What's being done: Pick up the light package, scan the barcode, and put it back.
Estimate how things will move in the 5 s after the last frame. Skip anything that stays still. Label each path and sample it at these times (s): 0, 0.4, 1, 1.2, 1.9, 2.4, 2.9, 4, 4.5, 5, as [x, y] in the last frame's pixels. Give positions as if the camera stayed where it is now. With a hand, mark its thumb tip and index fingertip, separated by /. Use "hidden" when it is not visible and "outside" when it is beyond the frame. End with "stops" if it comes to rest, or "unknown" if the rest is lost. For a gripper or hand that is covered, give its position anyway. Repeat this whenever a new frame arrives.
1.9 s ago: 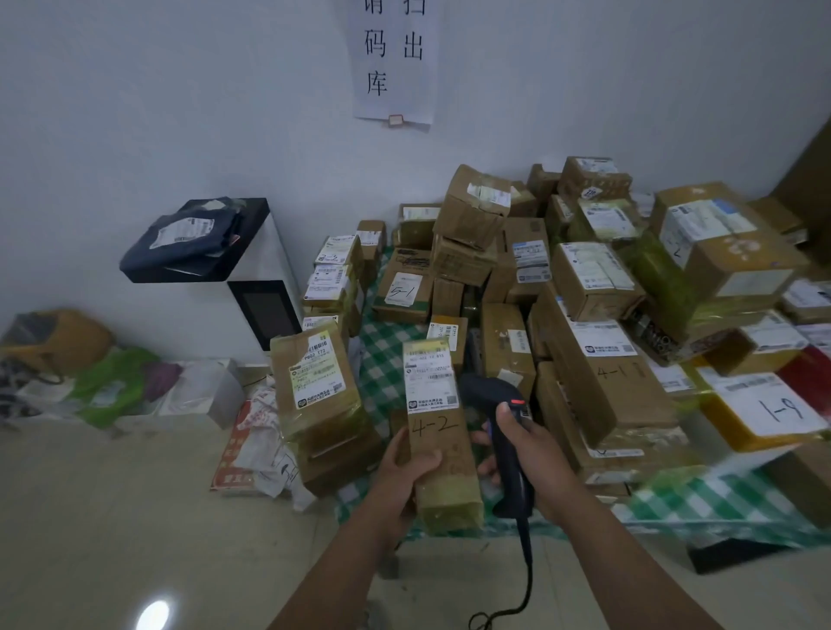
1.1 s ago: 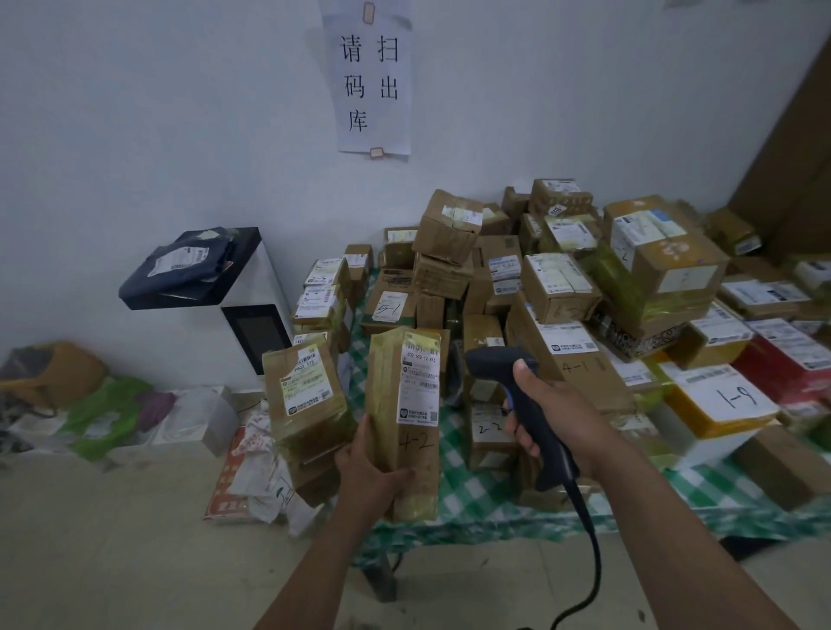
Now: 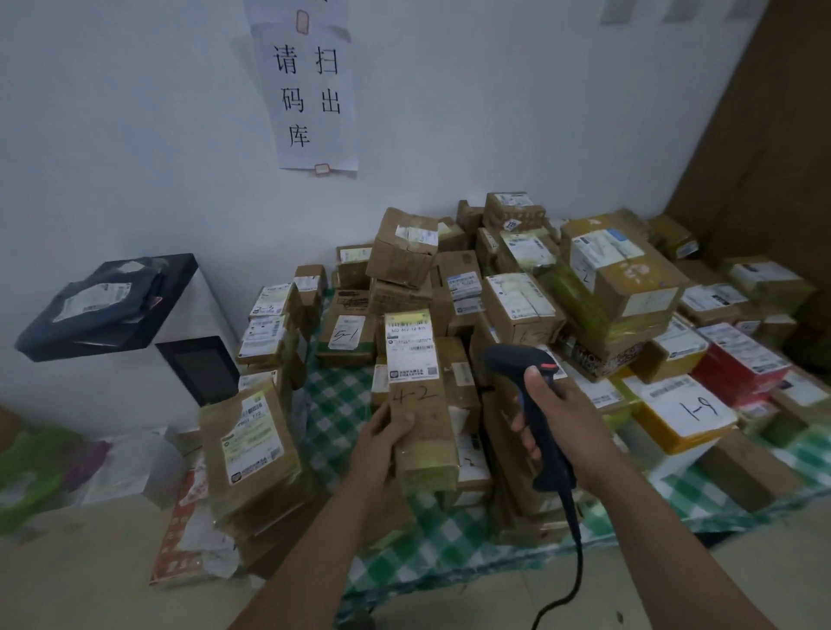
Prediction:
black corded barcode scanner: [534, 396] [546, 374] [494, 415] [480, 443] [474, 453] [448, 439] [465, 440] [496, 467] [514, 412] [489, 410]
long cardboard box marked 4-2: [419, 399] [463, 367] [460, 355] stops
small taped box with 010 label: [388, 517] [388, 517] [388, 517] [376, 479] [394, 480] [392, 492] [400, 492] [353, 429] [407, 462] [421, 460]
left hand: [416, 419]/[408, 404] [463, 361]/[446, 341] [414, 448]/[397, 427] [421, 492]/[364, 472] [365, 491]/[365, 482] [366, 490]/[361, 484] [393, 508]/[380, 480] [368, 457]/[308, 426] [397, 463]/[380, 456] [411, 464]/[409, 450]
right hand: [526, 367]/[515, 410] [539, 348]/[530, 395] [478, 392]/[486, 436] [459, 431]/[478, 473] [452, 452]/[451, 460] [429, 442]/[427, 438] [440, 438]/[434, 435] [478, 468]/[495, 492] [495, 409]/[506, 430] [467, 405]/[481, 430]

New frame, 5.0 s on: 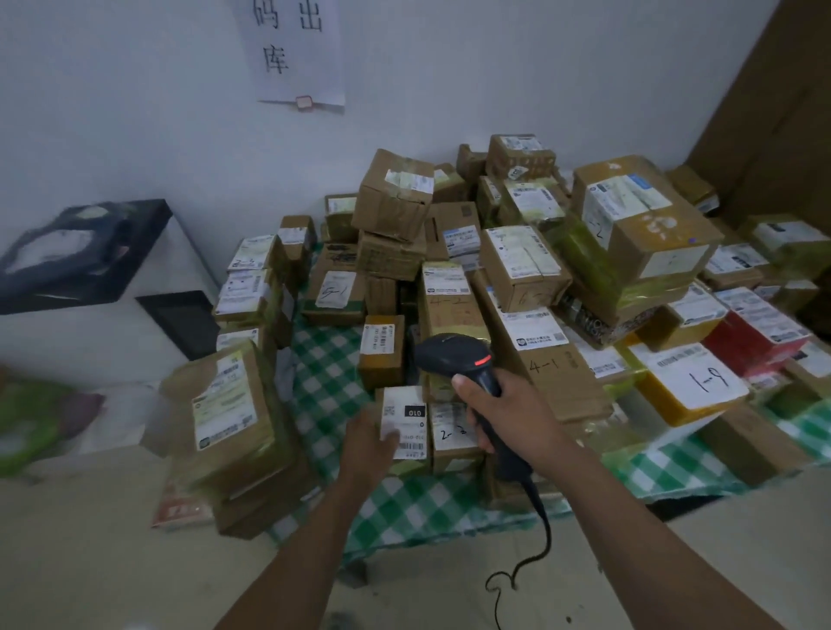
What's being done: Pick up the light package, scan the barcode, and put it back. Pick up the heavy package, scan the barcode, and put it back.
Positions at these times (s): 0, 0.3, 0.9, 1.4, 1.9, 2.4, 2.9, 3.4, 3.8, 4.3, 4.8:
black corded barcode scanner: [476, 381] [396, 377] [267, 424] [269, 402] [246, 412] [231, 411] [376, 364] [450, 370] [376, 380] [278, 425] [261, 452]
small taped box with 010 label: [404, 429] [382, 446] [382, 446] [382, 446] [382, 446] [382, 446] [382, 446] hidden hidden hidden hidden
taped cardboard box with yellowish label: [223, 414] [223, 414] [213, 410] [193, 387] [94, 398] [103, 393] [269, 378] [386, 398] [381, 389] stops
flat brown box with 231 label: [260, 498] [260, 498] [260, 498] [260, 498] [260, 498] [260, 498] [260, 498] [260, 498] [260, 498] [244, 462] [221, 464]
left hand: [393, 431]/[391, 417] [290, 414]/[279, 384] [195, 447]/[199, 441] [178, 465]/[132, 426] [100, 458]/[51, 425] [115, 457]/[53, 420] [250, 407]/[237, 402] [365, 425]/[373, 420] [330, 419]/[317, 402] [236, 472]/[216, 461] [193, 503]/[205, 473]
right hand: [453, 375]/[467, 403] [368, 376]/[381, 399] [242, 416]/[246, 439] [240, 401]/[246, 411] [207, 408]/[238, 440] [193, 407]/[227, 445] [353, 354]/[363, 394] [423, 361]/[438, 394] [352, 377]/[368, 408] [252, 430]/[266, 438] [238, 451]/[246, 464]

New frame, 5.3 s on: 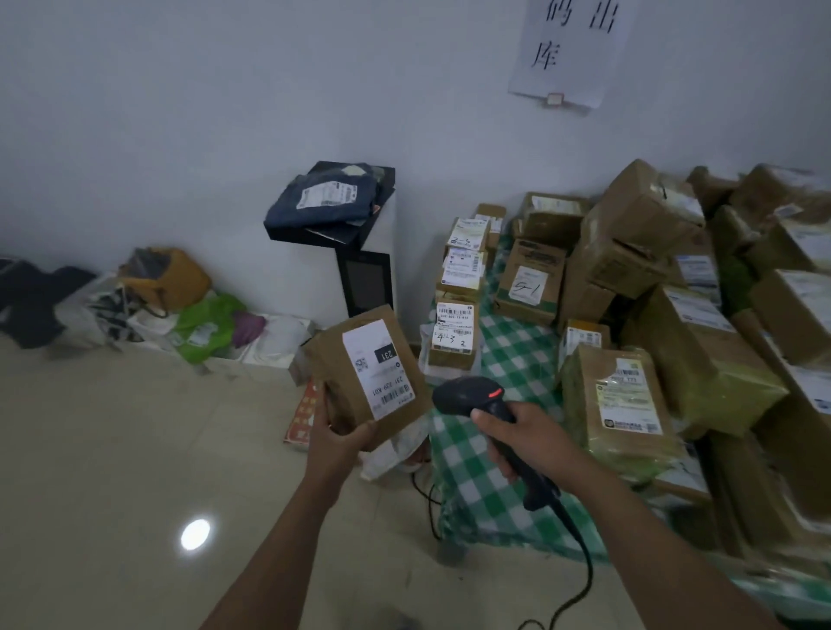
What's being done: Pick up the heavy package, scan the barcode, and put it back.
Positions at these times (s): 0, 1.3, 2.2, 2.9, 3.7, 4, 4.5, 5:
black corded barcode scanner: [491, 416] [613, 401] [563, 348] [548, 301] [571, 287] [566, 282] [559, 279] [624, 297]
flat brown box with 231 label: [369, 377] [489, 417] [525, 417] stops
small box marked 4-3: [453, 333] [453, 333] [455, 327] [483, 302] [475, 255] [469, 251] [470, 244] [525, 306]
left hand: [374, 428]/[336, 380] [472, 442]/[453, 407] [452, 356]/[438, 343] [499, 325]/[469, 305] [482, 290]/[459, 268] [476, 286]/[453, 267] [476, 280]/[456, 262] [519, 329]/[518, 321]
right hand: [470, 413]/[487, 443] [595, 384]/[593, 425] [543, 337]/[551, 371] [532, 288]/[527, 300] [554, 273]/[556, 302] [549, 273]/[554, 303] [544, 266]/[547, 297] [607, 280]/[603, 311]

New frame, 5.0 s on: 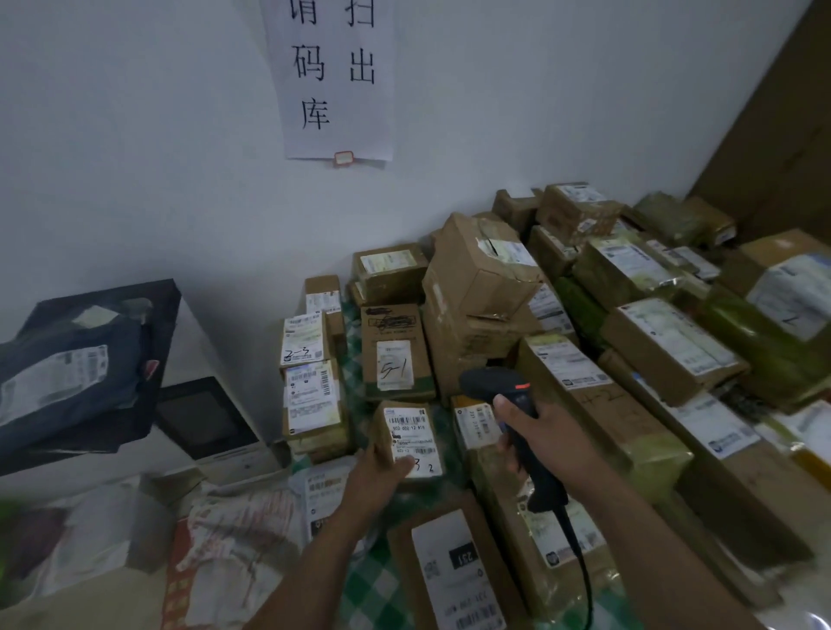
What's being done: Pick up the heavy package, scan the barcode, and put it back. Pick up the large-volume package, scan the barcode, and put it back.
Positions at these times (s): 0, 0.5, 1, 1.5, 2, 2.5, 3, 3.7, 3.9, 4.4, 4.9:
black corded barcode scanner: [515, 412] [518, 429] [432, 462] [429, 476] [427, 458] [460, 416] [459, 433] [487, 425] [534, 412] [555, 429] [421, 385]
small box marked 4-3: [409, 443] [444, 454] [440, 463] [440, 463] [440, 463] [440, 463] [440, 463] [440, 463] [440, 463] hidden hidden
white plastic mailer bag: [327, 499] [327, 499] [335, 501] [348, 516] [357, 492] [381, 450] [322, 420] [352, 419] [397, 420] [433, 433] [430, 448]
left hand: [410, 460]/[406, 446] [440, 477]/[429, 463] [362, 510]/[291, 493] [337, 547]/[325, 540] [332, 497]/[340, 495] [380, 466]/[361, 444] [342, 446]/[313, 427] [364, 446]/[340, 427] [406, 442]/[386, 429] [438, 446]/[428, 455] [356, 405]/[302, 381]
right hand: [491, 400]/[499, 432] [494, 417]/[506, 449] [408, 455]/[427, 489] [404, 474]/[420, 499] [399, 446]/[404, 471] [446, 405]/[435, 415] [439, 422]/[442, 452] [467, 415]/[474, 453] [516, 395]/[517, 436] [532, 418]/[537, 446] [398, 374]/[406, 401]

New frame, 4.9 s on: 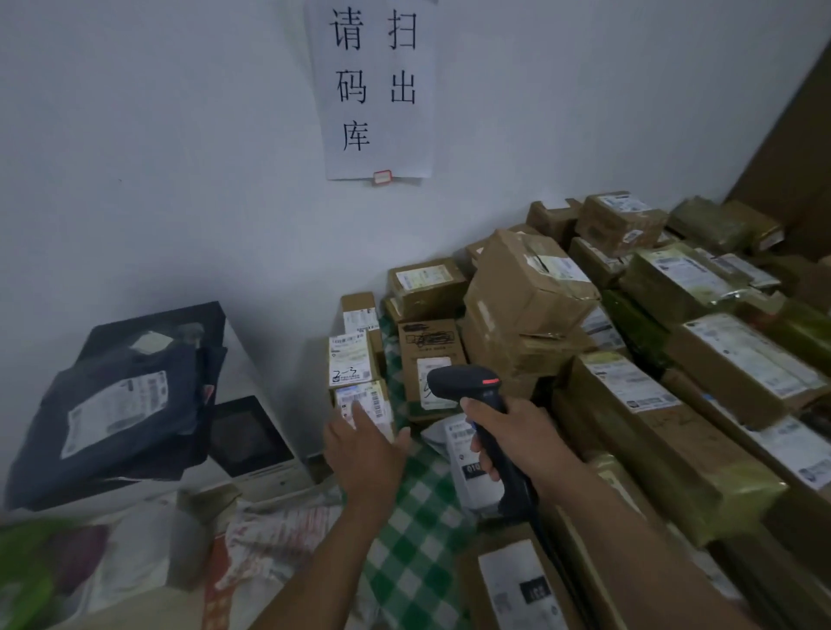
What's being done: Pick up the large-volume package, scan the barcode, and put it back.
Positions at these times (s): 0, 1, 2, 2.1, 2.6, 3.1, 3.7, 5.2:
black corded barcode scanner: [484, 412] [458, 391] [464, 452] [465, 450] [504, 418] [550, 371] [527, 379] [497, 367]
small flat yellow-taped box with white label: [365, 409] [378, 397] [337, 430] [340, 431] [377, 407] [447, 359] [462, 373] [462, 373]
small box marked 2-3: [352, 361] [352, 361] [352, 361] [352, 361] [352, 361] [352, 361] [352, 361] [421, 360]
left hand: [407, 428]/[351, 404] [392, 423]/[382, 406] [317, 433]/[307, 402] [321, 432]/[309, 401] [351, 405]/[345, 386] [421, 367]/[427, 371] [425, 383]/[429, 386] [418, 403]/[395, 366]
right hand: [460, 401]/[469, 428] [439, 380]/[434, 397] [448, 456]/[469, 475] [451, 457]/[472, 478] [487, 419]/[501, 443] [531, 361]/[536, 395] [509, 368]/[519, 404] [482, 360]/[474, 366]

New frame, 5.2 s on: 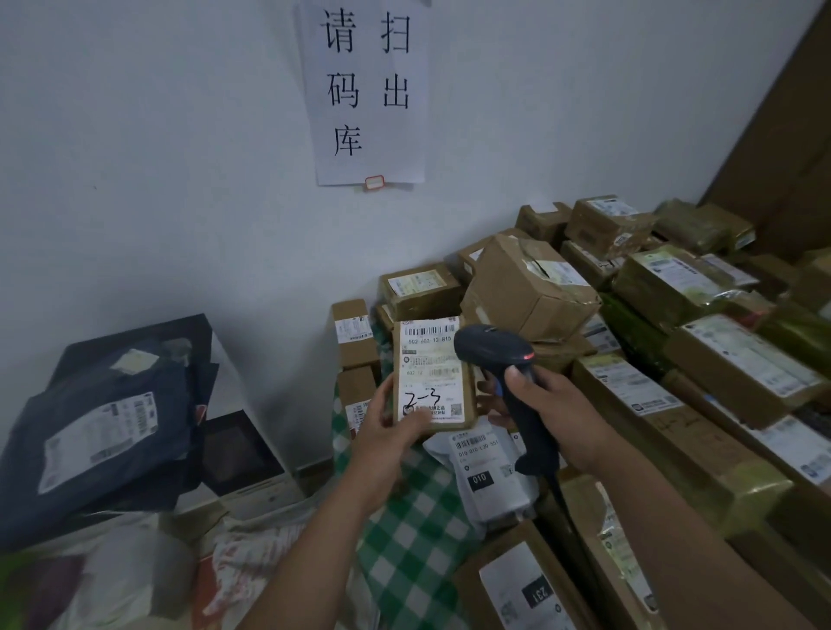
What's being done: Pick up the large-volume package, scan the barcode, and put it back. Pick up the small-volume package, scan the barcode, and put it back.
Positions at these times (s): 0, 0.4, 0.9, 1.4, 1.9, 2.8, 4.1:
black corded barcode scanner: [513, 378] [525, 394] [532, 397] [538, 383] [552, 354] [462, 407] [466, 451]
small box marked 2-3: [432, 373] [374, 390] [380, 394] [396, 382] [463, 357] stops
narrow brown box with barcode label: [358, 403] [358, 403] [358, 403] [358, 403] [358, 403] [361, 413] [357, 427]
left hand: [429, 416]/[402, 378] [397, 418]/[338, 384] [393, 430]/[337, 392] [413, 413]/[364, 380] [470, 373]/[449, 372] [386, 450]/[342, 448] [329, 498]/[303, 438]
right hand: [499, 372]/[488, 377] [511, 376]/[515, 417] [518, 373]/[517, 424] [525, 359]/[523, 407] [535, 335]/[539, 375] [444, 404]/[459, 427] [448, 452]/[462, 470]

